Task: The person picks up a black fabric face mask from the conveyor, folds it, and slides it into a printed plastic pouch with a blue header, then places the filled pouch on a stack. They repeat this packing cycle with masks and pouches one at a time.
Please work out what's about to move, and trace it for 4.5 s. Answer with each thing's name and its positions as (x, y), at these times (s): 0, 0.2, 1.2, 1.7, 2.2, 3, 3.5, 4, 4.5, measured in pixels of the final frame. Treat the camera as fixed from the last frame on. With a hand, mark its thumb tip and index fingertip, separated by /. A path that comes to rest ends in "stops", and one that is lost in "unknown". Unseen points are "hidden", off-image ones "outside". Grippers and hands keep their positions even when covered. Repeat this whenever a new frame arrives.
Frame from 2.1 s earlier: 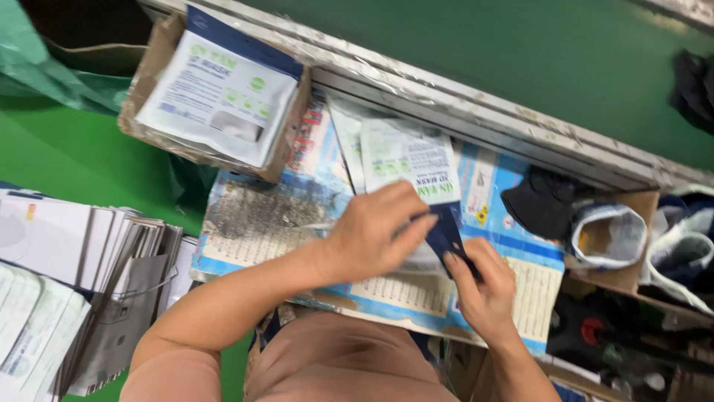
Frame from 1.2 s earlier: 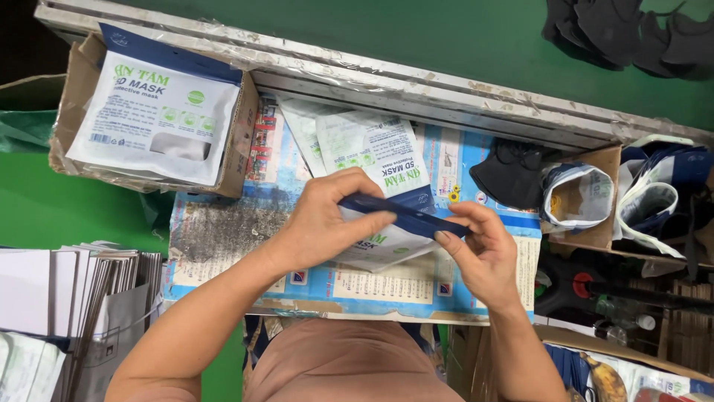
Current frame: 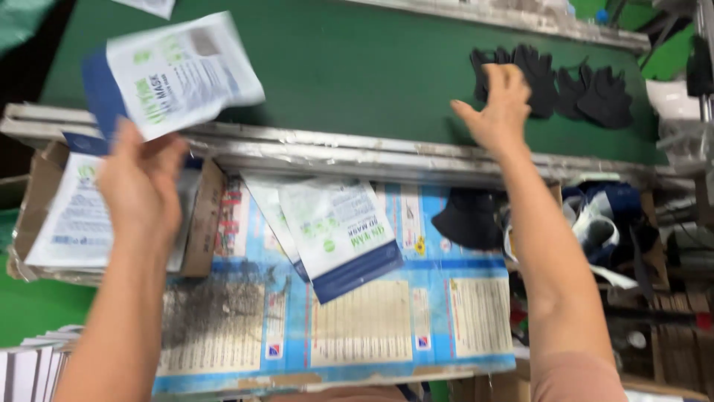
white mask pouch with blue header: (173, 78) (124, 42) hidden hidden hidden hidden hidden hidden hidden
white mask pouch with blue header: (340, 237) (340, 237) (340, 237) (340, 237) (334, 237) (330, 245) (347, 321) (380, 388) (367, 384)
bunch of black face masks: (515, 78) (507, 64) (481, 327) (365, 371) (383, 311) (397, 305) hidden hidden hidden
left hand: (130, 129)/(146, 125) (213, 219)/(212, 203) (320, 337)/(336, 277) (356, 364)/(368, 332) (341, 282)/(340, 278) (360, 287)/(355, 290) (387, 359)/(385, 344) (399, 380)/(393, 357) (397, 367)/(392, 362)
right hand: (457, 105)/(485, 71) (479, 85)/(519, 46) (399, 334)/(390, 314) (369, 359)/(365, 317) (386, 324)/(394, 292) (371, 312)/(375, 294) (374, 344)/(375, 302) (405, 363)/(402, 350) (405, 366)/(404, 361)

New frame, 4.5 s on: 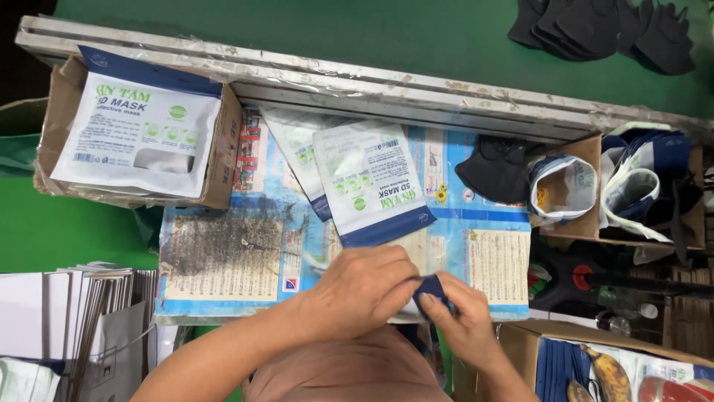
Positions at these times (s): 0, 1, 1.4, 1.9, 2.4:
white mask pouch with blue header: (385, 290) (397, 235) outside outside hidden
bunch of black face masks: (567, 27) (567, 27) outside (437, 98) (444, 261)
left hand: (416, 287)/(411, 284) (384, 194)/(384, 190) (238, 110)/(239, 104) (377, 173)/(357, 124) (374, 263)/(386, 221)
right hand: (422, 297)/(421, 293) (462, 261)/(458, 253) (504, 22)/outside (483, 136)/(487, 106) (425, 292)/(425, 251)

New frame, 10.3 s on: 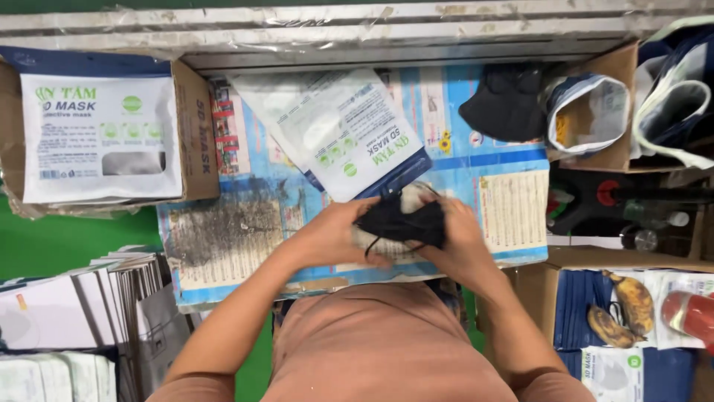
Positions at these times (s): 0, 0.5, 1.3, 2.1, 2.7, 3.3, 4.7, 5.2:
white mask pouch with blue header: (351, 140) (351, 140) (356, 141) (368, 176) (384, 269) (398, 298) outside outside
bunch of black face masks: (402, 221) (413, 255) (451, 210) (423, 239) hidden hidden hidden hidden
bunch of black face masks: hidden hidden hidden hidden hidden hidden outside (382, 174)
left hand: (379, 258)/(389, 204) (385, 260)/(401, 234) (385, 195)/(386, 189) (403, 223)/(395, 207) (411, 286)/(419, 244) (410, 291)/(411, 283) (268, 178)/(262, 161) (371, 197)/(362, 164)
right hand: (419, 245)/(428, 204) (412, 256)/(412, 222) (442, 215)/(443, 204) (413, 222)/(414, 211) (391, 290)/(392, 286) (404, 304)/(416, 298) outside (409, 204)/(409, 157)

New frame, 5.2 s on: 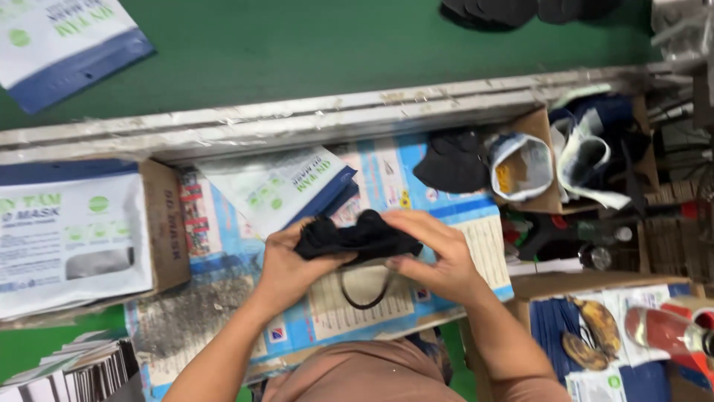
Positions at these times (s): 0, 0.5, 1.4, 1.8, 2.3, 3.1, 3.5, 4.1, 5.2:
white mask pouch with blue header: (284, 188) (284, 188) (284, 188) (294, 198) (295, 209) (332, 275) (377, 319) (353, 326) (7, 35)
bunch of black face masks: (357, 238) (369, 274) (388, 337) (359, 274) (386, 246) hidden hidden hidden hidden
bunch of black face masks: (489, 11) (489, 11) (489, 11) (489, 11) (489, 11) hidden hidden hidden outside
left hand: (349, 261)/(338, 231) (367, 303)/(362, 261) (354, 335)/(384, 313) (309, 242)/(308, 228) (313, 240)/(309, 231) (370, 309)/(372, 291) (397, 330)/(383, 274) (373, 318)/(373, 311) (192, 237)/(189, 234)
right hand: (385, 264)/(380, 223) (385, 297)/(399, 241) (378, 309)/(367, 279) (372, 274)/(372, 254) (371, 263)/(371, 242) (363, 288)/(361, 263) (397, 304)/(396, 296) (385, 325)/(383, 315) (329, 12)/outside

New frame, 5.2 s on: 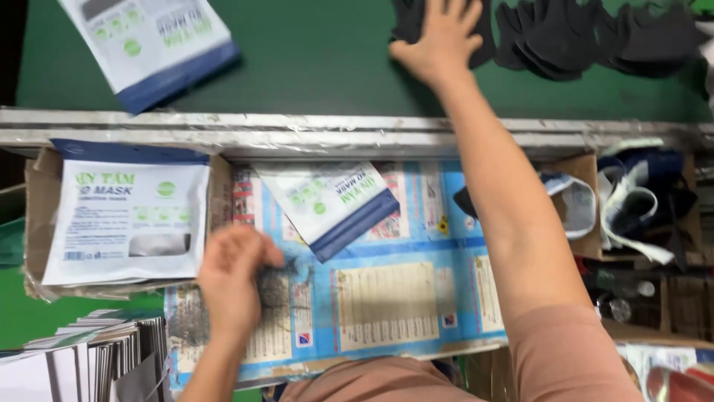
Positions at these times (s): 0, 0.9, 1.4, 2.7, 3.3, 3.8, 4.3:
white mask pouch with blue header: (332, 203) (332, 203) (332, 203) (332, 203) (313, 197) (339, 235) (363, 289)
bunch of black face masks: (441, 31) (372, 298) (389, 304) (394, 347) (427, 242) (439, 218) hidden
left hand: (254, 237)/(251, 233) (367, 314)/(369, 265) (380, 310)/(383, 283) (368, 325)/(387, 310) (336, 233)/(333, 236) (362, 280)/(358, 274) (422, 346)/(417, 321)
right hand: (399, 53)/outside (395, 328)/(398, 291) (399, 315)/(402, 288) (396, 341)/(383, 287) (399, 269)/(402, 253) (412, 265)/(411, 240) (465, 331)/(460, 308)

